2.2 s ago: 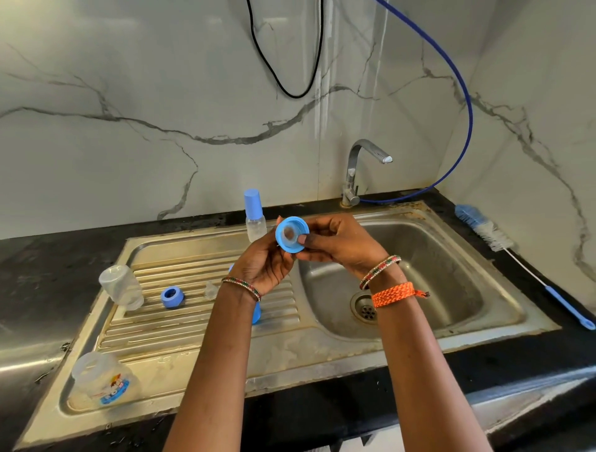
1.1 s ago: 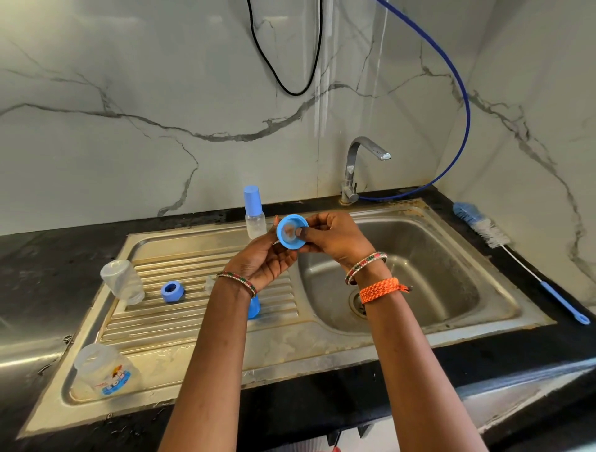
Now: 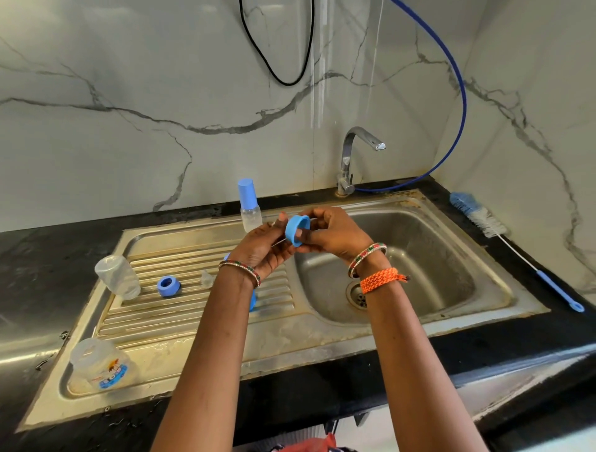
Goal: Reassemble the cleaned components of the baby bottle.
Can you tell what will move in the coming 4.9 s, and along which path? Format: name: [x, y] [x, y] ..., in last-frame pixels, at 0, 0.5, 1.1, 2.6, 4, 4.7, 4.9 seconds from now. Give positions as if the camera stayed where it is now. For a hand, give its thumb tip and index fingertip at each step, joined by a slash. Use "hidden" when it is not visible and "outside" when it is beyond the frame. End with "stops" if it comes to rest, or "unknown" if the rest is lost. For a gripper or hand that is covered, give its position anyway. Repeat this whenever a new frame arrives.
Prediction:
bright blue collar ring with nipple: [297, 230] [299, 205] [300, 197] [93, 334] [144, 247] [143, 233] [135, 235]
clear baby bottle with cartoon print: [101, 363] [101, 363] [101, 363] [77, 371] [114, 267] [117, 256] [123, 274]
left hand: [287, 213]/[296, 222] [287, 195]/[296, 200] [297, 202]/[289, 199] [94, 395]/[72, 349] [154, 272]/[131, 236] [155, 261]/[123, 233] [129, 252]/[153, 260]
right hand: [293, 238]/[293, 220] [297, 206]/[307, 194] [298, 207]/[301, 199] [92, 338]/[78, 324] [142, 264]/[148, 237] [128, 227]/[150, 236] [120, 225]/[127, 237]

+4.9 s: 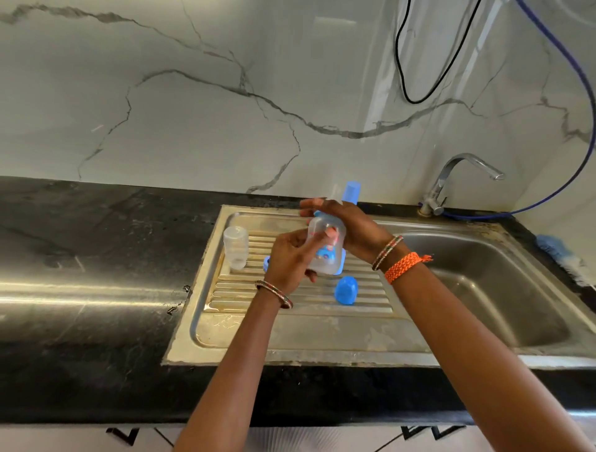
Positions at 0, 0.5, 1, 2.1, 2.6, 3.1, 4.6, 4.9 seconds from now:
bright blue collar ring with nipple: [323, 213] [301, 240] [309, 247] [351, 247] [304, 185] [309, 185] [300, 205] [300, 205]
clear baby bottle with cartoon print: [326, 245] [300, 266] [295, 268] [334, 268] [293, 216] [292, 203] [299, 218] [299, 218]
bright blue dome cap: [346, 290] [346, 290] [403, 224] [370, 234] [316, 169] [317, 170] [300, 196] [300, 196]
plain clear baby bottle: [237, 247] [237, 247] [237, 247] [237, 247] [237, 247] [237, 247] [250, 236] [388, 195]
left hand: [333, 227]/[330, 239] [310, 254]/[306, 268] [308, 262]/[299, 261] [345, 250]/[344, 258] [293, 196]/[305, 198] [316, 201]/[287, 194] [212, 242]/[217, 230] [296, 214]/[305, 206]
right hand: [312, 201]/[302, 213] [330, 251]/[333, 235] [395, 218]/[398, 212] [369, 231]/[370, 217] [315, 163]/[314, 155] [301, 183]/[311, 160] [247, 242]/[238, 220] [398, 191]/[393, 172]

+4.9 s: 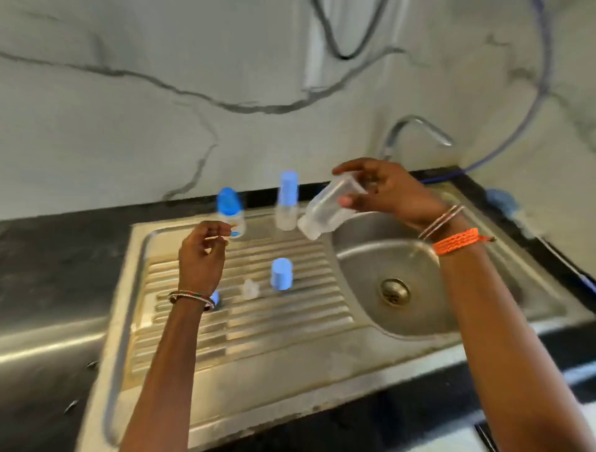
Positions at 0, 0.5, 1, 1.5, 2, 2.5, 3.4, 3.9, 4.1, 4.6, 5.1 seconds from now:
plain clear baby bottle: [331, 206] [409, 256] [386, 230] [174, 288] [170, 325] stops
periwinkle collar ring: [213, 299] [213, 299] [213, 299] [213, 299] [206, 297] [233, 259] [386, 273] [234, 257] [215, 260] [253, 243] [306, 255]
clear silicone nipple: [250, 289] [250, 289] [250, 289] [250, 289] [250, 289] [250, 289] [250, 289] [250, 289] [255, 288] [351, 216] [391, 235]
left hand: [221, 241]/[230, 230] [285, 252]/[301, 249] [289, 259]/[293, 254] [194, 282]/[182, 276] [193, 331]/[167, 306] [170, 279]/[83, 270] [315, 273]/[318, 272] [225, 264]/[233, 259] [206, 265]/[212, 262] [252, 252]/[253, 242] [299, 264]/[302, 257]
right hand: [340, 204]/[333, 174] [426, 250]/[420, 250] [391, 228]/[402, 237] [240, 281]/[225, 272] [205, 299]/[196, 293] [225, 251]/[222, 227] [383, 274]/[396, 266] [251, 265]/[250, 229] [251, 286]/[248, 267] [352, 211]/[345, 216] [390, 244]/[381, 244]

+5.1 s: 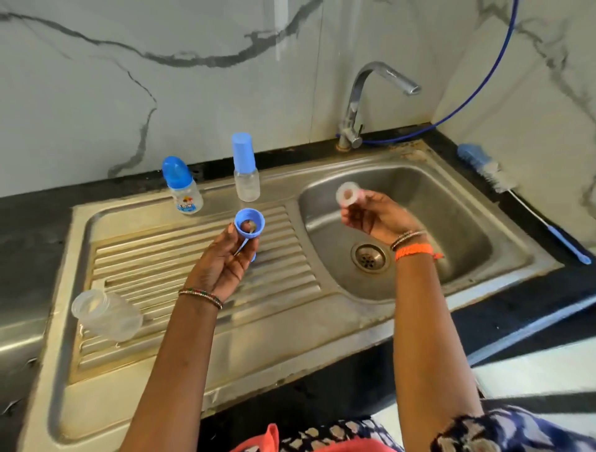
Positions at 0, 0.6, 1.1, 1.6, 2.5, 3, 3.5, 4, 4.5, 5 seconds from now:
periwinkle collar ring: [249, 223] [233, 214] [212, 186] [210, 204] [219, 220] [221, 226] [230, 220] [223, 222] [203, 229] [100, 277]
clear silicone nipple: [348, 195] [255, 177] [218, 188] [216, 203] [223, 217] [225, 224] [233, 219] [196, 230] [157, 241] [116, 253]
left hand: [237, 233]/[248, 226] [221, 220]/[230, 215] [206, 200]/[212, 183] [205, 215]/[210, 197] [209, 225]/[215, 214] [220, 231]/[227, 221] [223, 225]/[222, 213] [222, 223]/[221, 212] [201, 232]/[196, 218] [66, 332]/outside
right hand: [347, 204]/[338, 205] [256, 176]/[253, 169] [215, 195]/[207, 185] [212, 204]/[208, 197] [225, 218]/[223, 219] [224, 217]/[217, 212] [227, 213]/[233, 207] [224, 213]/[230, 215] [213, 217]/[204, 212] [113, 259]/[94, 259]

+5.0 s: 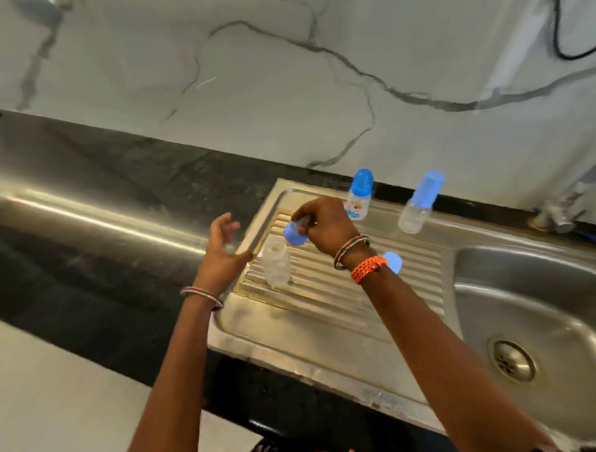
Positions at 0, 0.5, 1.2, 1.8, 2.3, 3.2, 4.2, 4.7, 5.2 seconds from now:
plain clear baby bottle: [276, 262] [300, 234] [361, 239] [365, 241] [352, 229] [326, 239] [437, 274] [425, 248] [408, 217]
periwinkle collar ring: [295, 234] [312, 221] [389, 212] [391, 232] [376, 214] [338, 226] [459, 250] [461, 234] [428, 181]
clear silicone nipple: [304, 223] [322, 207] [410, 196] [401, 203] [395, 209] [351, 213] [483, 236] [492, 229] hidden
periwinkle cylindrical cap: [392, 263] [392, 263] [392, 263] [392, 263] [392, 263] [385, 268] [539, 283] [521, 218] [455, 160]
left hand: [256, 258]/[233, 217] [319, 247]/[300, 229] [382, 219]/[367, 239] [387, 251]/[366, 237] [370, 242]/[352, 211] [343, 243]/[321, 231] [468, 262]/[443, 265] [461, 255]/[435, 236] [440, 191]/[410, 203]
right hand: [305, 226]/[294, 220] [321, 206]/[310, 207] [404, 223]/[392, 197] [383, 203]/[403, 238] [370, 228]/[368, 204] [370, 265]/[381, 250] [567, 274]/[546, 285] [551, 195]/[532, 199] [475, 136]/[460, 130]

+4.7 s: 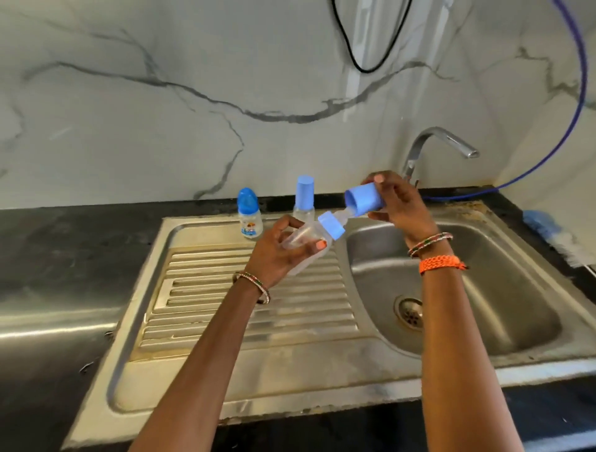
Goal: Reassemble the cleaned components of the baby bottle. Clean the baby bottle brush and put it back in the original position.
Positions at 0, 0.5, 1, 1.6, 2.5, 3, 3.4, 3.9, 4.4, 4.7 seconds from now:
plain clear baby bottle: [305, 246] [280, 223] [261, 236] [210, 220] [210, 227] stops
periwinkle collar ring: [331, 225] [287, 187] [271, 212] [205, 199] hidden hidden hidden [273, 187] stops
periwinkle cylindrical cap: [364, 199] [295, 165] [276, 192] [200, 181] [203, 202] stops
blue and white bottle brush: [573, 253] [573, 253] [573, 253] [573, 253] [573, 253] [573, 253] outside [478, 214] [470, 231] [435, 234]
left hand: [326, 243]/[307, 233] [286, 195]/[273, 211] [277, 224]/[252, 238] [175, 252]/[174, 234] [186, 201]/[183, 189] [456, 250]/[468, 242] [440, 228]/[441, 230] [419, 182]/[404, 191] [408, 186]/[400, 193] [380, 196]/[369, 191]
right hand: [375, 176]/[364, 182] [302, 141]/[289, 139] [270, 175]/[264, 172] [192, 199]/[200, 163] [205, 185]/[217, 144] [565, 257]/[575, 253] [540, 242]/[553, 234] [433, 217]/[433, 208] [429, 228]/[424, 222] [422, 219]/[419, 215]

